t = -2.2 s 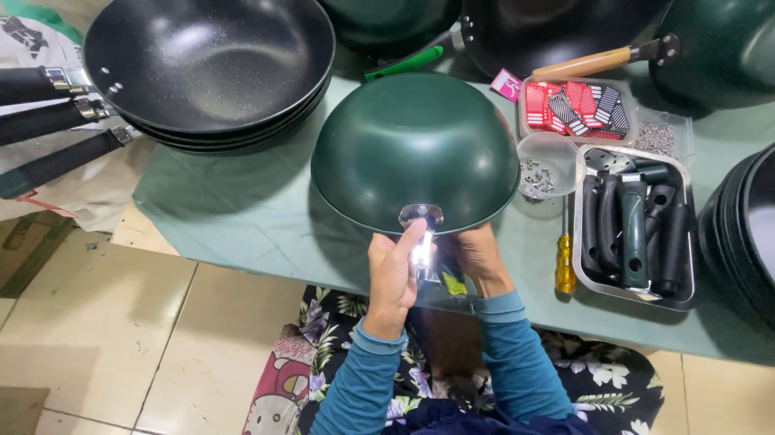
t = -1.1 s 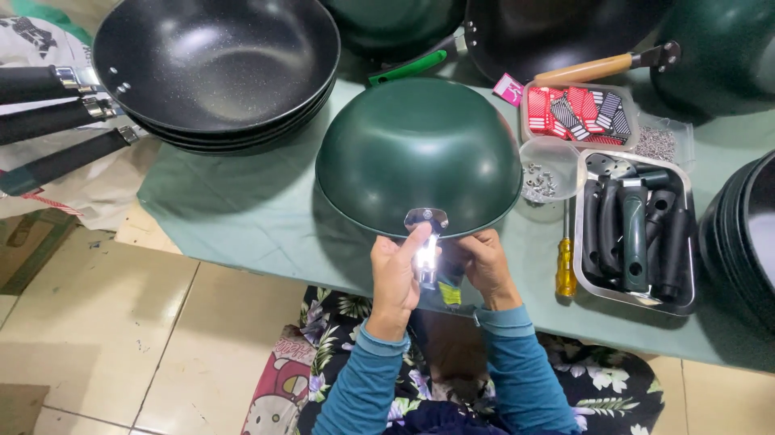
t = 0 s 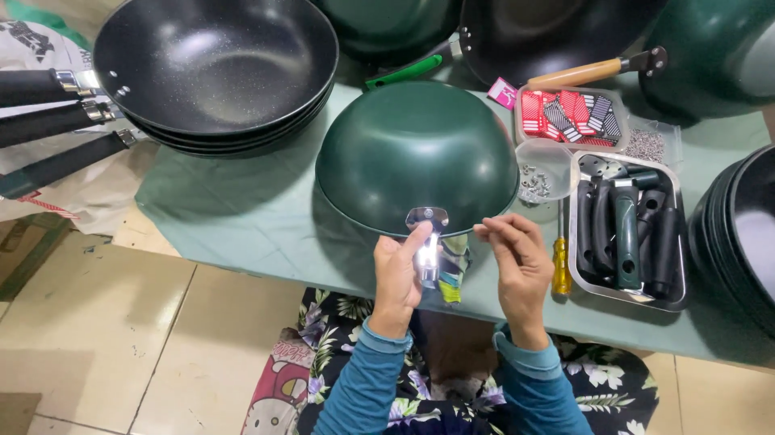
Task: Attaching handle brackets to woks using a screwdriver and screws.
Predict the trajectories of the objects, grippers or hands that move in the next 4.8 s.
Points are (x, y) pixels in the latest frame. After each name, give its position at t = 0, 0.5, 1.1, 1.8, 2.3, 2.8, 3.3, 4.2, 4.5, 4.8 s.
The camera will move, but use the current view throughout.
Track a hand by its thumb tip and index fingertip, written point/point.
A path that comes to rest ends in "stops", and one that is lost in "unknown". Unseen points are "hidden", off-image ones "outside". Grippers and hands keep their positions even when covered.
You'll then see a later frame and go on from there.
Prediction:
right hand: (493, 234)/(487, 218) (436, 229)/(443, 207) (434, 229)/(435, 218) (436, 230)/(440, 219) (440, 225)/(438, 216) (455, 232)/(444, 225) (474, 238)/(441, 219) (472, 237)/(444, 211) (470, 238)/(441, 220) (479, 265)/(460, 249)

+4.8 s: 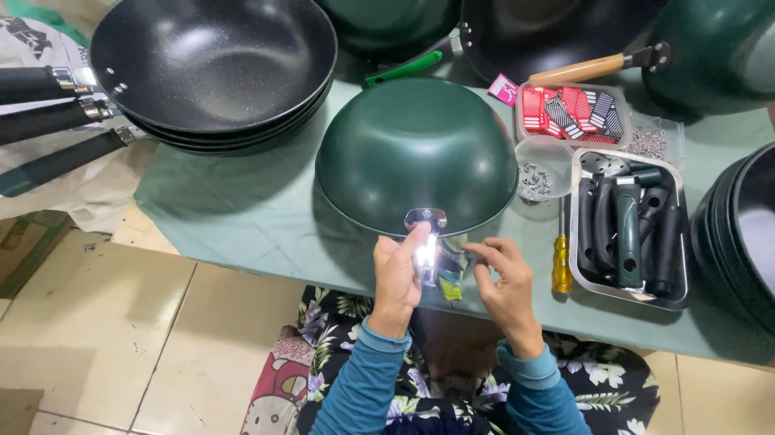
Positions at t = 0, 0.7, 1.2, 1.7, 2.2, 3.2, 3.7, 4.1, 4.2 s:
green wok with black speckled interior: (417, 156) (415, 172) (418, 171) (412, 176) stops
chrome handle bracket: (426, 244) (421, 261) (420, 261) stops
left hand: (425, 227)/(413, 219) (422, 246)/(408, 241) (422, 263)/(407, 248) (440, 239)/(441, 231) (521, 161)/(518, 166) (533, 151)/(530, 143) (519, 221)/(516, 215) (393, 252)/(391, 242) (372, 259)/(368, 255)
right hand: (483, 262)/(464, 245) (446, 271)/(449, 258) (485, 258)/(477, 246) (573, 179)/(570, 167) (545, 168)/(542, 166) (559, 150)/(560, 145) (526, 211)/(522, 207) (498, 236)/(491, 233) (488, 244)/(481, 239)

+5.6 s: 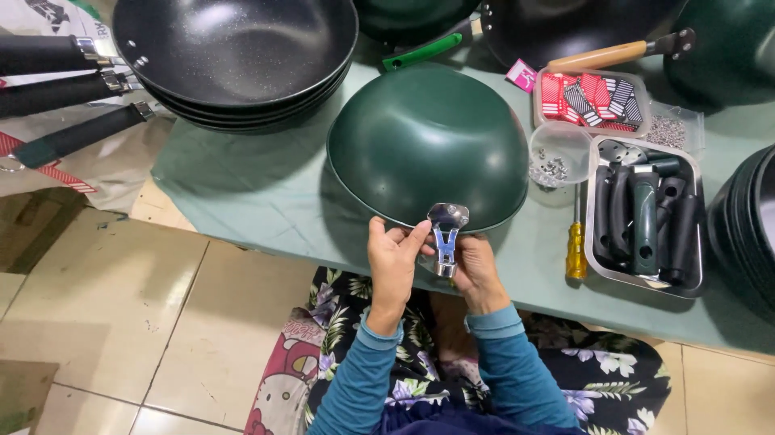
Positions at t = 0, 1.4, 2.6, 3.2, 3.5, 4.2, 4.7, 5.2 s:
right hand: (444, 231)/(445, 215) (450, 230)/(442, 225) (465, 219)/(443, 221) (513, 250)/(505, 230) (533, 237)/(528, 213) (430, 218)/(421, 211) (436, 216)/(434, 209) (436, 214)/(438, 212)

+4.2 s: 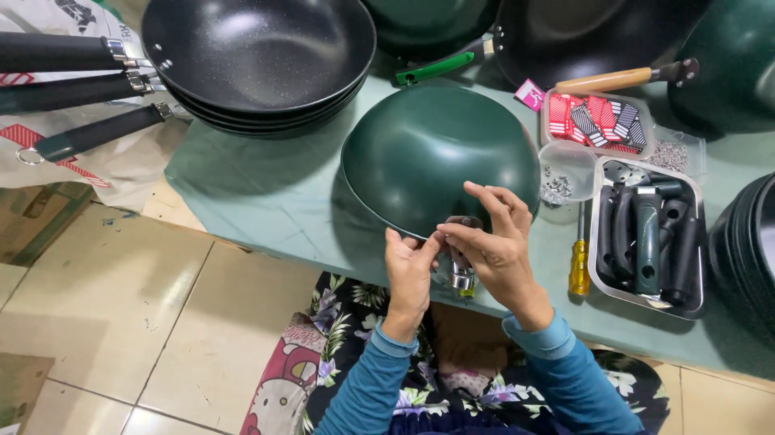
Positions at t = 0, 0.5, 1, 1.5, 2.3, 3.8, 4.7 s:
green patterned cloth: (467, 290) (467, 290) (467, 290) (467, 290) (467, 290) (467, 290) (491, 266)
left hand: (442, 230)/(413, 218) (442, 230)/(415, 215) (442, 231)/(415, 216) (440, 231)/(416, 214) (442, 231)/(420, 220) (443, 231)/(420, 219) (437, 247)/(416, 237)
right hand: (445, 231)/(437, 224) (450, 229)/(449, 222) (450, 227)/(453, 225) (445, 223)/(451, 224) (449, 232)/(447, 223) (456, 225)/(453, 226) (458, 273)/(474, 248)

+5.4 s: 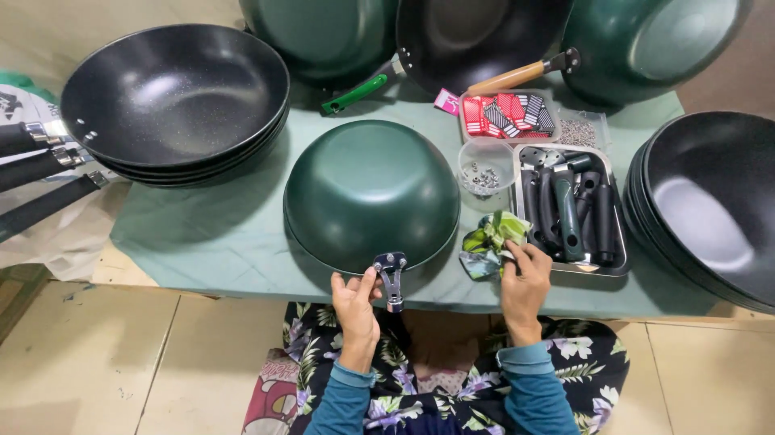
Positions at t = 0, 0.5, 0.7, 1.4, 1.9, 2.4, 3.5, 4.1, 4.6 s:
green wok with black speckled interior: (372, 197) (371, 203) (368, 212) (389, 238) (360, 218) (377, 213) (390, 206) stops
chrome handle bracket: (391, 278) (393, 284) (394, 291) (368, 329) (232, 270) (254, 222) (278, 189) stops
yellow-handled screwdriver: hidden hidden hidden hidden hidden hidden hidden (529, 280) (567, 357)
green patterned cloth: (492, 243) (491, 261) (491, 261) (491, 261) (491, 261) (491, 261) (491, 261) (500, 238) (508, 233)
left hand: (372, 268)/(351, 264) (369, 280)/(340, 257) (363, 292)/(331, 262) (311, 305)/(276, 268) (298, 304)/(305, 320) (329, 285)/(322, 287) (455, 329)/(463, 316) (516, 281)/(518, 252) (520, 281)/(522, 262)
right hand: (514, 260)/(506, 240) (467, 247)/(463, 206) (459, 224)/(452, 190) (464, 215)/(451, 188) (454, 178)/(458, 145) (479, 225)/(478, 207) (528, 291)/(529, 275) (534, 309)/(544, 289) (619, 400)/(601, 374)

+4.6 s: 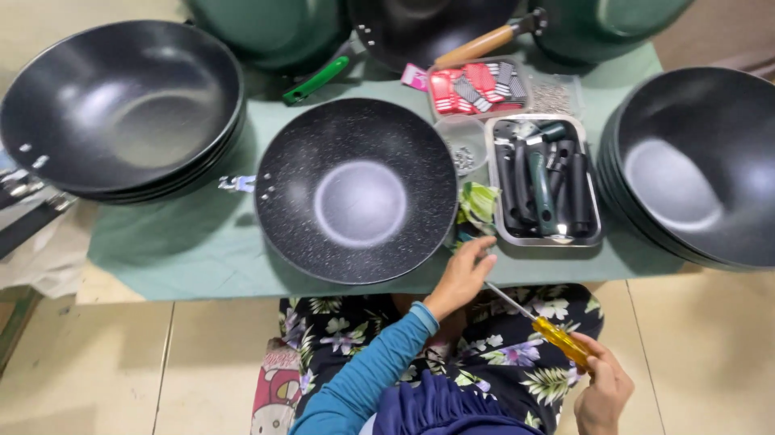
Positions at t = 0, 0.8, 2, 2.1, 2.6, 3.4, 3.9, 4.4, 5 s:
green wok with black speckled interior: (356, 191) (356, 191) (362, 218) (359, 218) (365, 218) (358, 218) (362, 217) stops
chrome handle bracket: (237, 184) (237, 184) (237, 207) (233, 209) (238, 208) (232, 209) (236, 208) stops
yellow-handled screwdriver: (544, 326) (330, 225) (304, 201) stops
green patterned cloth: (476, 211) (439, 231) stops
left hand: (490, 260)/(492, 240) (211, 251)/(209, 239) (258, 218)/(259, 212) (256, 216)/(256, 211) (263, 221)/(261, 212) (256, 217)/(256, 212) (261, 222)/(259, 211) (264, 224)/(261, 211) (267, 224)/(264, 213)
right hand: (592, 363)/(575, 340) (373, 235)/(370, 215) (342, 202)/(337, 189) (341, 202)/(336, 189) (340, 203)/(334, 191) (346, 206)/(340, 190) (353, 202)/(349, 174) (353, 198)/(350, 187) (356, 195)/(353, 182)

